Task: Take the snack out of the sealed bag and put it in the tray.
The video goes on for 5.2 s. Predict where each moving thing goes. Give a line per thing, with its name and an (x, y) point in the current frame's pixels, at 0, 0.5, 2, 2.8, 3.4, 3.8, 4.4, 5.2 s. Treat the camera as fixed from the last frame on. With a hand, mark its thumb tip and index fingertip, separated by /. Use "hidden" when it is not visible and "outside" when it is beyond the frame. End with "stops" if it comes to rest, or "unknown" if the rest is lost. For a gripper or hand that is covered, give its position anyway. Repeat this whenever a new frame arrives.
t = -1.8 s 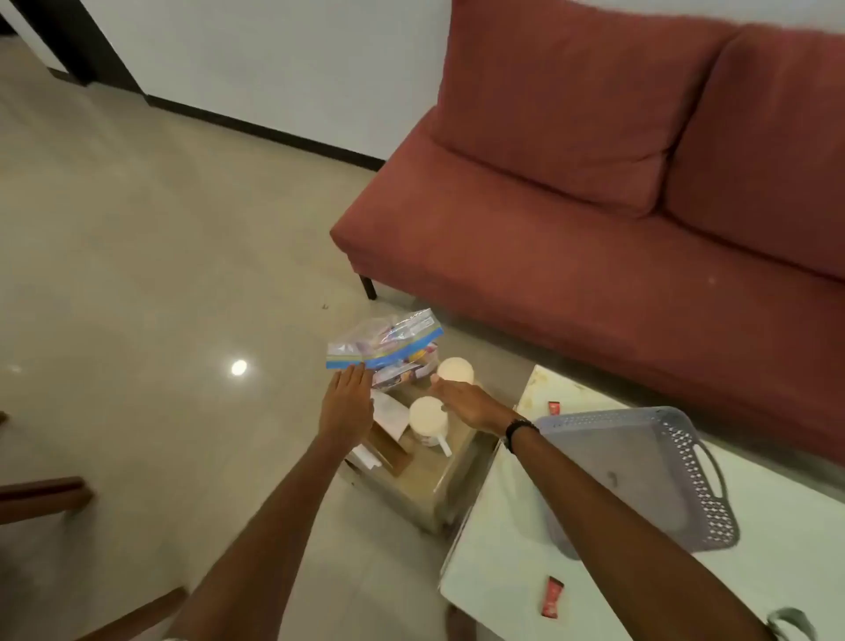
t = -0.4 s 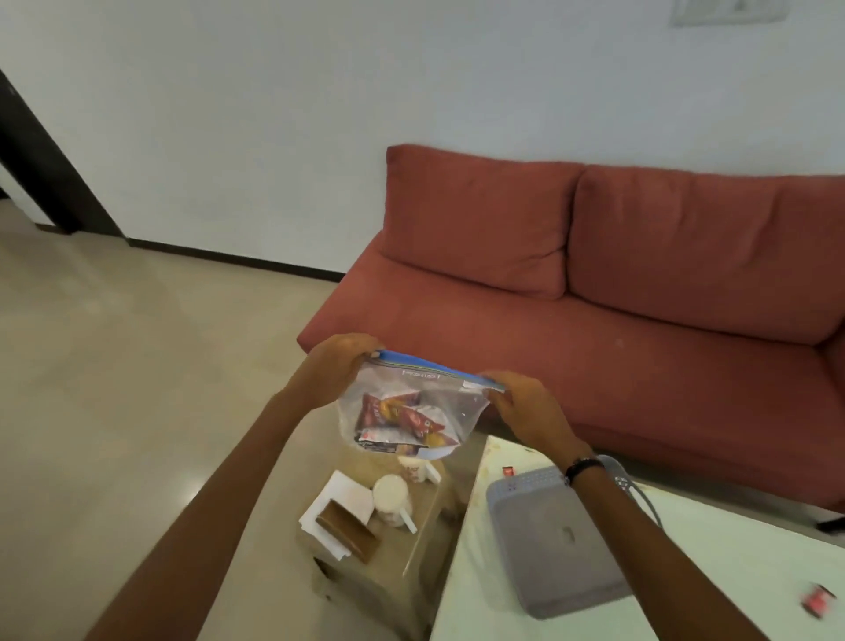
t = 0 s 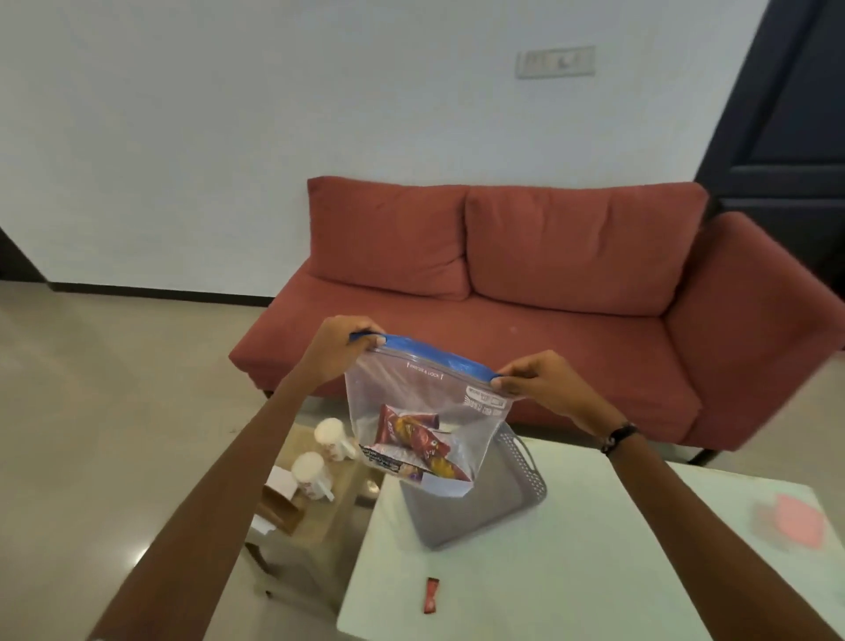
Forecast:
clear zip bag with blue seal: (425, 412) (596, 466) (588, 522) (594, 518) (599, 560) (607, 499) (579, 551) (585, 559)
salted peanuts packet: (393, 463) (571, 529) hidden hidden hidden hidden hidden hidden
left hand: (381, 341)/(385, 342) (540, 381)/(535, 375) (601, 488)/(596, 492) (600, 484)/(593, 503) (601, 499)/(616, 524) (593, 495)/(613, 508) (578, 500)/(566, 506) (580, 493)/(560, 481)
right hand: (494, 387)/(491, 387) (684, 441)/(692, 442) (598, 468)/(589, 494) (593, 507)/(594, 508) (607, 507)/(617, 528) (619, 515)/(624, 534) (589, 520)/(604, 526) (586, 498)/(590, 504)

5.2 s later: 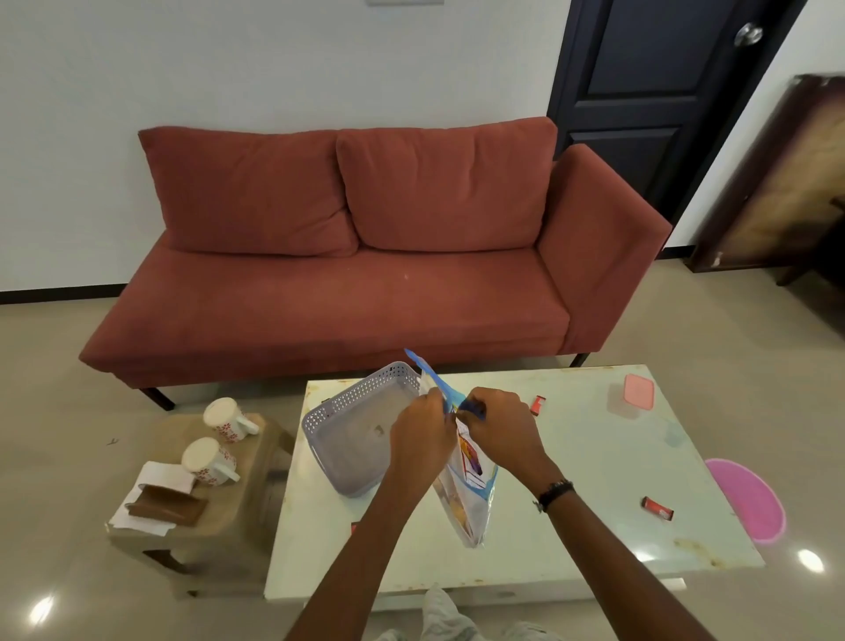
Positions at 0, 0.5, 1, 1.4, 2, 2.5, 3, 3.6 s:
clear zip bag with blue seal: (463, 456) (456, 460) (460, 450) (452, 468) (458, 502) (451, 503) (417, 485) (385, 379)
red and yellow snack packet: hidden hidden hidden hidden hidden hidden (416, 441) (412, 288)
red and yellow snack packet: hidden hidden hidden hidden hidden hidden (388, 495) (386, 395)
left hand: (453, 401)/(437, 396) (446, 397)/(438, 402) (426, 383)/(426, 393) (417, 396)/(417, 408) (420, 420)/(422, 421) (406, 425)/(407, 427) (375, 409)/(378, 420) (323, 347)/(331, 361)
right hand: (459, 404)/(465, 409) (473, 395)/(477, 400) (501, 394)/(504, 399) (503, 406)/(507, 409) (427, 507)/(421, 504) (416, 505)/(418, 504) (441, 410)/(444, 410) (453, 295)/(426, 291)

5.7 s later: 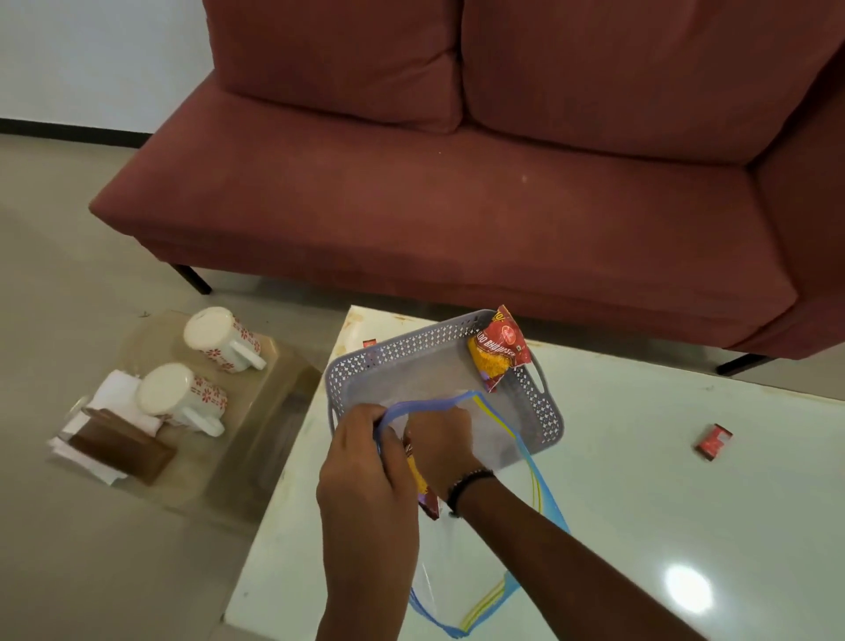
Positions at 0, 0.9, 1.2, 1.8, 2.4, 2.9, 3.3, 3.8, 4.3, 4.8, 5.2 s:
clear zip bag with blue seal: (469, 529) (435, 400) (462, 401) (466, 406) (474, 462) (406, 501) (373, 523) (370, 430) (346, 360) (377, 357) (436, 358)
red and yellow snack packet: (420, 478) (584, 268) (535, 374) (529, 402) stops
salted peanuts packet: hidden (399, 437) (416, 435) (418, 434) (409, 434) (407, 466) (405, 491) (410, 373) (513, 251) (490, 375) (498, 382)
left hand: (393, 416)/(395, 407) (347, 351)/(345, 358) (367, 354)/(368, 363) (381, 368)/(373, 370) (380, 390)/(383, 372) (364, 405)/(363, 386) (350, 405)/(349, 385) (315, 354)/(302, 343) (294, 338)/(293, 320) (331, 332)/(326, 319) (392, 345)/(386, 327)
right hand: (404, 477)/(429, 452) (661, 264)/(673, 276) (564, 368)/(570, 379) (570, 390)/(578, 384) (415, 496)/(410, 483) (391, 435)/(399, 416) (390, 439)/(400, 423) (407, 362)/(440, 320) (514, 244)/(541, 230) (489, 365)/(501, 352) (419, 543)/(477, 418)

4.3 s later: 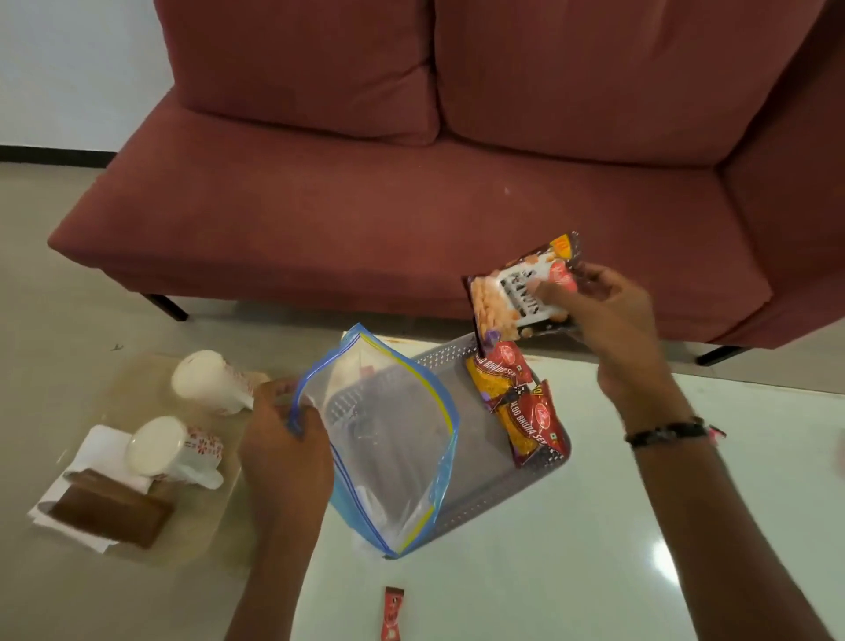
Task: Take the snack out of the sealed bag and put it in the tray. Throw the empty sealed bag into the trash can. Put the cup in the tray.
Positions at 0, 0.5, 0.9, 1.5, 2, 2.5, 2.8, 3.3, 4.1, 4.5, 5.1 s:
clear zip bag with blue seal: (380, 440) (408, 429) (470, 426) outside outside outside outside outside hidden hidden hidden
salted peanuts packet: (524, 291) (495, 399) stops
left hand: (308, 400)/(304, 379) (344, 386)/(336, 371) (408, 393)/(398, 374) outside/(756, 432) outside outside outside outside (791, 473)/(791, 456) (359, 469)/(363, 454) (207, 468)/(200, 466)
right hand: (528, 287)/(550, 267) (494, 389)/(504, 374) (458, 606)/(498, 460) outside outside outside outside outside outside/(833, 452) (435, 413)/(420, 412) (246, 411)/(244, 387)

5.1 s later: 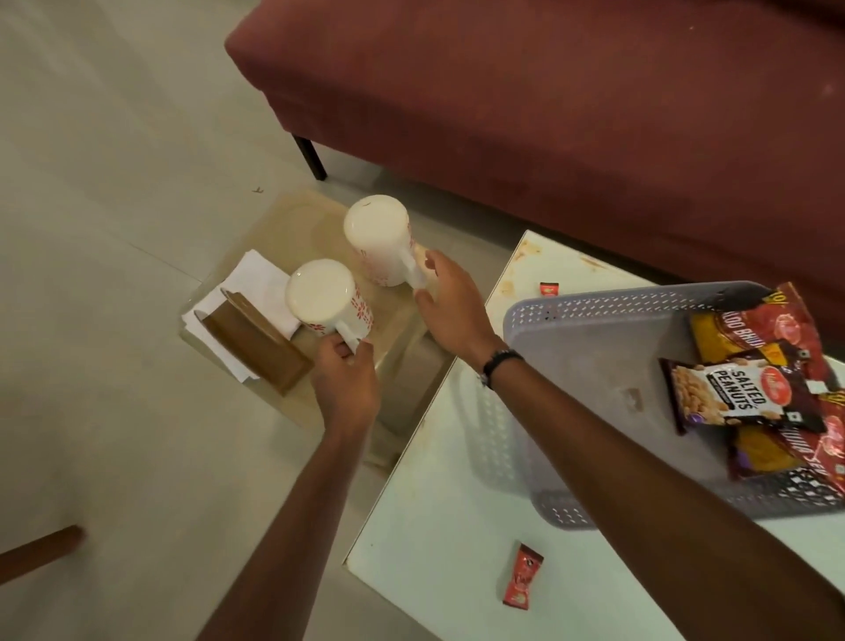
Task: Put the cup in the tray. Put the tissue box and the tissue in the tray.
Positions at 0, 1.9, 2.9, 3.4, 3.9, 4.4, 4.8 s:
white mug with red flowers: (329, 300) (639, 345) stops
white mug with red flowers: (383, 239) (660, 438) (679, 434) stops
brown wooden tissue holder: (255, 341) (255, 341) (255, 341) (255, 341) (264, 321) (516, 344) (551, 402)
left hand: (366, 336)/(356, 331) (607, 357)/(615, 361) (473, 418)/(493, 402) (192, 370)/(190, 357) (232, 332)/(246, 321) (508, 366)/(505, 335) (559, 404)/(542, 359)
right hand: (418, 286)/(419, 256) (609, 440)/(607, 438) (596, 444)/(584, 432) (264, 338)/(267, 324) (268, 320)/(263, 318) (538, 369)/(540, 344) (582, 414)/(572, 418)

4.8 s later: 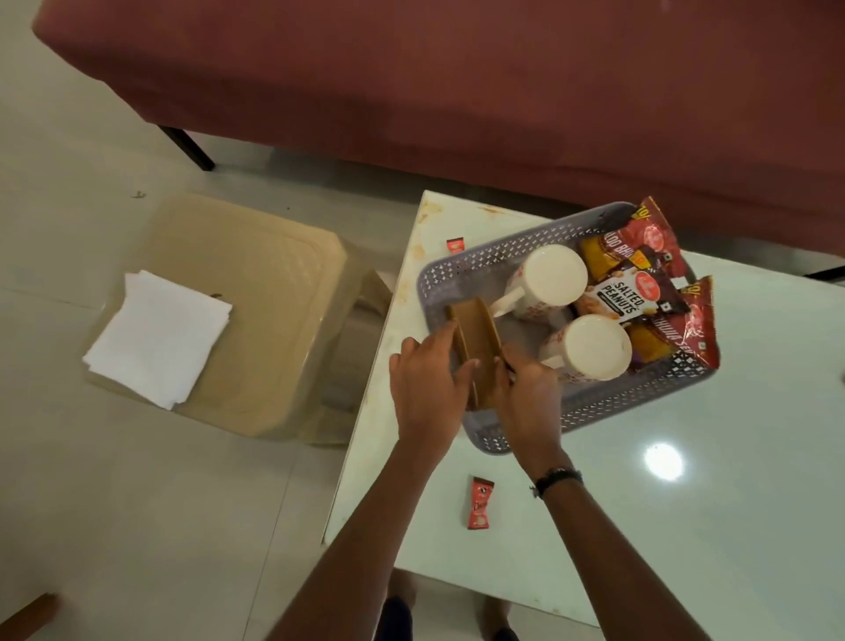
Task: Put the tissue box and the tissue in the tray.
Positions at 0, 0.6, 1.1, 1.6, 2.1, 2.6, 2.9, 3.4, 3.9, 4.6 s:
stack of white tissues: (158, 338) (158, 338) (158, 338) (166, 323) (183, 337) (183, 339) (185, 339) (190, 339) (249, 328) (567, 333)
left hand: (477, 354)/(455, 317) (458, 341)/(439, 317) (150, 366)/(137, 345) (135, 361)/(148, 353) (151, 358)/(100, 367) (140, 363)/(107, 367) (139, 362)/(106, 368) (155, 363)/(107, 365) (115, 344)/(131, 342) (526, 345)/(523, 345)
right hand: (500, 355)/(494, 361) (493, 347)/(505, 324) (190, 349)/(172, 331) (112, 342)/(125, 343) (177, 322)/(186, 295) (165, 277)/(154, 300) (176, 353)/(176, 329) (161, 345)/(182, 324) (194, 338)/(229, 306) (637, 313)/(621, 308)

